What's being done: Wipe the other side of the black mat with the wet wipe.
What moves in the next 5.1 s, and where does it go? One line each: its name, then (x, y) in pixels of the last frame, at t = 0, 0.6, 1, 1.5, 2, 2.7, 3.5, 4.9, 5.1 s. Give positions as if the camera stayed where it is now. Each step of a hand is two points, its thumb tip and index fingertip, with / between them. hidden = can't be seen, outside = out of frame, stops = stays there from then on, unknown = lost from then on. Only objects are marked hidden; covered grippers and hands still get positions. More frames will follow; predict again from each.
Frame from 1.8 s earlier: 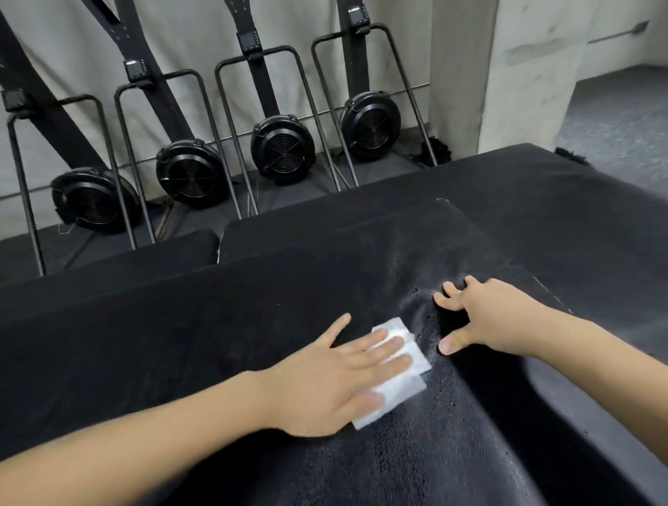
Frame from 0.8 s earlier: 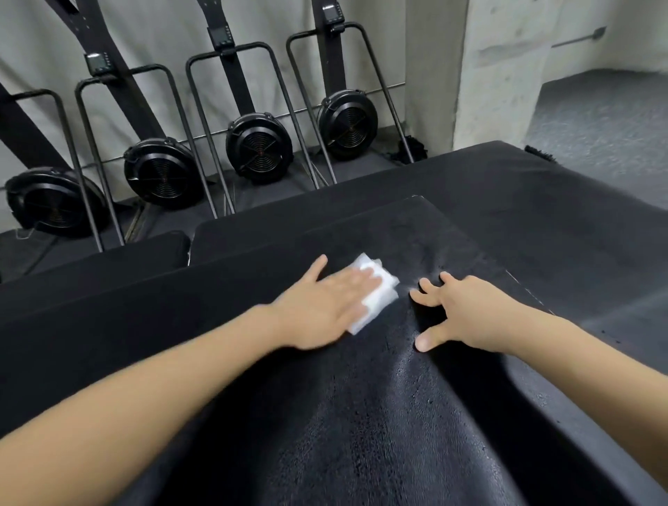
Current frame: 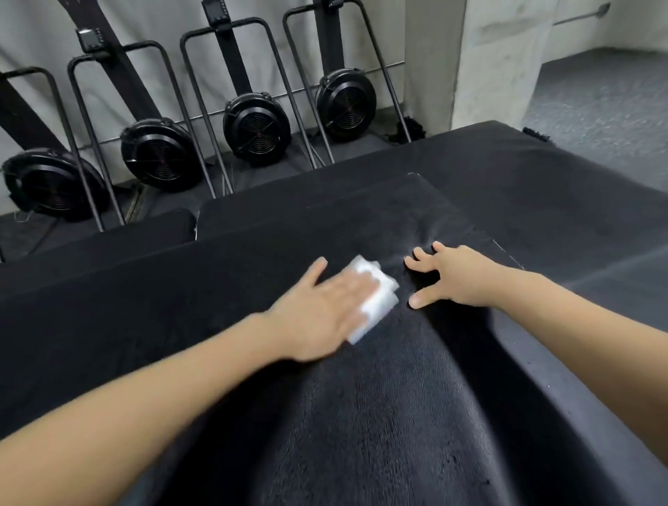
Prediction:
white wet wipe: (374, 294) outside (397, 375) (410, 412) outside outside (458, 412) (364, 207) (363, 197)
left hand: (357, 308)/(373, 275) outside/(451, 487) (397, 404)/(406, 352) (407, 440)/(414, 380) outside outside (467, 452)/(456, 383) (373, 214)/(369, 197) (368, 203)/(361, 187)
right hand: (407, 302)/(402, 254) (448, 374)/(443, 316) (499, 446)/(469, 347) (493, 437)/(474, 351) (490, 430)/(473, 351) (488, 426)/(481, 354) (509, 390)/(490, 335) (439, 265)/(437, 249) (439, 263)/(437, 248)

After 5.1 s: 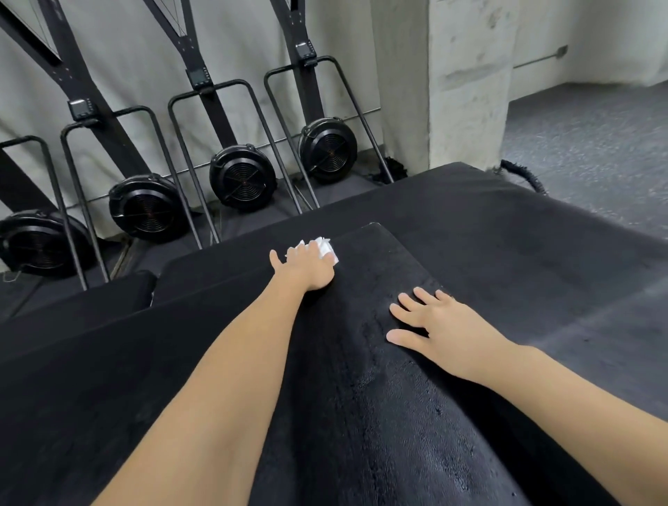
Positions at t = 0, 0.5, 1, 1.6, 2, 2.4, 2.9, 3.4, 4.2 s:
white wet wipe: (322, 250) (321, 255) (365, 252) (384, 247) (378, 231) (349, 262) (375, 271) (372, 252) (353, 299)
left hand: (325, 257)/(320, 240) (328, 264)/(321, 248) (367, 260)/(371, 237) (385, 257)/(395, 236) (385, 239)/(382, 227) (353, 274)/(354, 252) (374, 284)/(383, 256) (385, 262)/(375, 237) (368, 340)/(385, 297)
right hand: (390, 329)/(393, 307) (389, 332)/(387, 303) (391, 332)/(384, 300) (390, 330)/(382, 299) (390, 330)/(382, 299) (405, 327)/(384, 298) (398, 327)/(385, 302) (396, 323)/(386, 305) (338, 324)/(338, 323)

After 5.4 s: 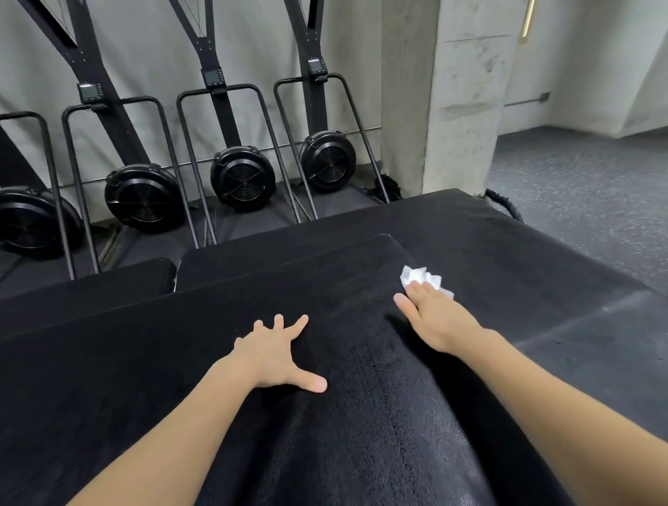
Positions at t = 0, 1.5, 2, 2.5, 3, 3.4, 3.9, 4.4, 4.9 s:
white wet wipe: (423, 282) (373, 430) (455, 328) (444, 336) (352, 409) (459, 400) (484, 373) (432, 418) outside
left hand: (325, 389)/(305, 312) (326, 386)/(305, 313) (325, 387)/(305, 313) (327, 385)/(306, 313) (331, 386)/(305, 313) (327, 383)/(304, 319) outside/(319, 391) outside/(320, 387) outside/(320, 386)
right hand: (402, 298)/(411, 300) (388, 417)/(375, 421) (473, 336)/(460, 332) (472, 340)/(443, 315) (376, 410)/(358, 380) (495, 418)/(458, 388) (520, 420)/(517, 397) (455, 428)/(441, 403) outside/(387, 501)

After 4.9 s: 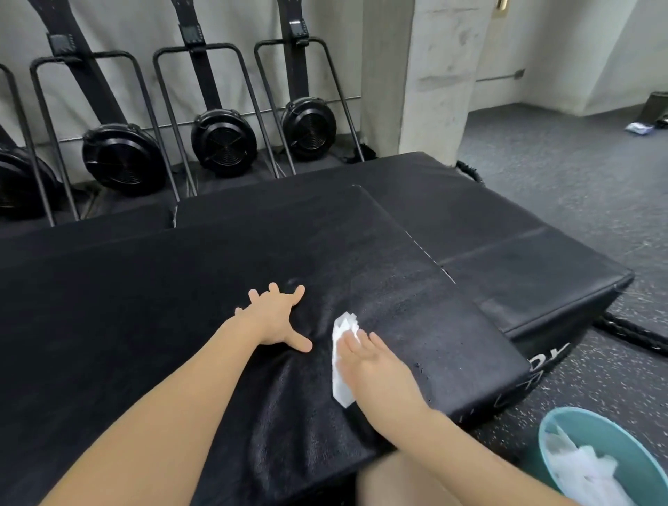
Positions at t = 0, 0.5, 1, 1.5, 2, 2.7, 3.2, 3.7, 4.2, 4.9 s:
white wet wipe: (343, 357) (360, 338) (359, 347) (378, 354) (357, 365) (379, 334) (418, 331) (406, 370) (430, 380) (427, 404)
left hand: (310, 350)/(301, 284) (347, 344)/(353, 328) (329, 342)/(324, 370) (367, 374)/(366, 356) (330, 338)/(335, 315) (320, 384)/(313, 297) (319, 383)/(310, 296) (321, 381)/(318, 304) (346, 413)/(348, 328) (348, 411)/(345, 327)
right hand: (362, 358)/(346, 345) (356, 312)/(339, 328) (378, 338)/(368, 339) (388, 343)/(375, 349) (373, 375)/(363, 351) (342, 370)/(347, 329) (384, 359)/(385, 323) (362, 412)/(365, 365) (387, 415)/(392, 369) (397, 450)/(394, 389)

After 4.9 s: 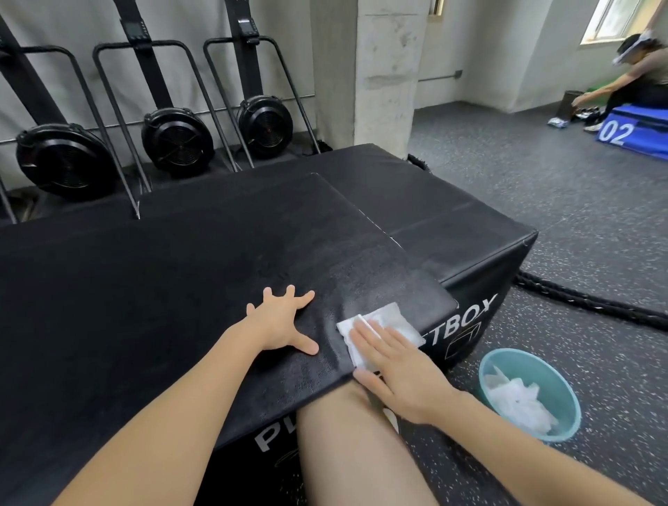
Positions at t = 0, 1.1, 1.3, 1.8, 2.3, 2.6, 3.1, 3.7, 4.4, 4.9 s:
white wet wipe: (379, 333) (417, 323) (435, 306) (377, 343) (379, 351) (374, 349) (354, 359) (334, 369) (395, 304) (384, 264)
right hand: (357, 367)/(353, 328) (395, 323)/(422, 318) (418, 301)/(442, 304) (364, 340)/(375, 332) (405, 352)/(416, 334) (382, 347)/(388, 357) (364, 363)/(357, 395) (336, 371)/(320, 392) (410, 311)/(403, 314) (368, 272)/(367, 271)

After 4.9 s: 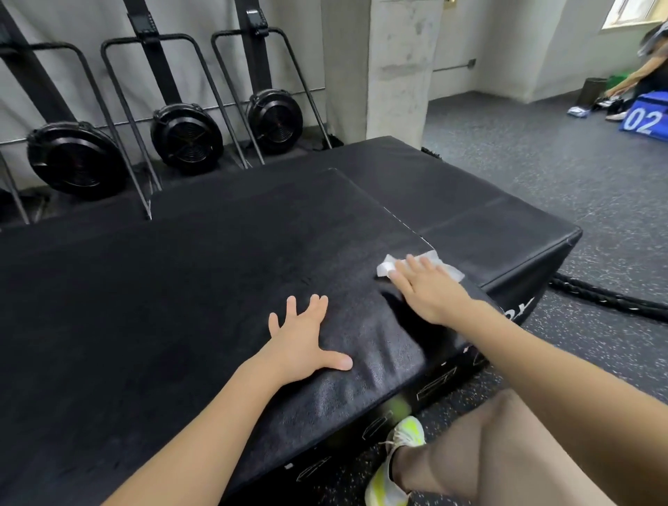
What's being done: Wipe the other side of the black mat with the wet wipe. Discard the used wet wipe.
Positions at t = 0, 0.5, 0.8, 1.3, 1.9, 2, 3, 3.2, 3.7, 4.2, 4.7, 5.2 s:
white wet wipe: (417, 267) (360, 251) (361, 230) (407, 238) (430, 279) (436, 310) outside outside outside outside outside (622, 405)
folded white wipe: hidden hidden hidden hidden hidden hidden hidden hidden outside hidden outside (666, 425)
left hand: (351, 362)/(324, 294) (354, 362)/(326, 295) (351, 362)/(324, 294) (352, 359)/(326, 293) (350, 355)/(323, 291) (352, 358)/(323, 294) outside outside outside outside outside (639, 415)/(621, 387)
right hand: (400, 277)/(397, 275) (347, 265)/(345, 256) (352, 238)/(353, 242) (394, 251)/(392, 249) (417, 299)/(411, 288) (419, 334)/(412, 301) outside outside outside outside outside (631, 422)/(627, 419)

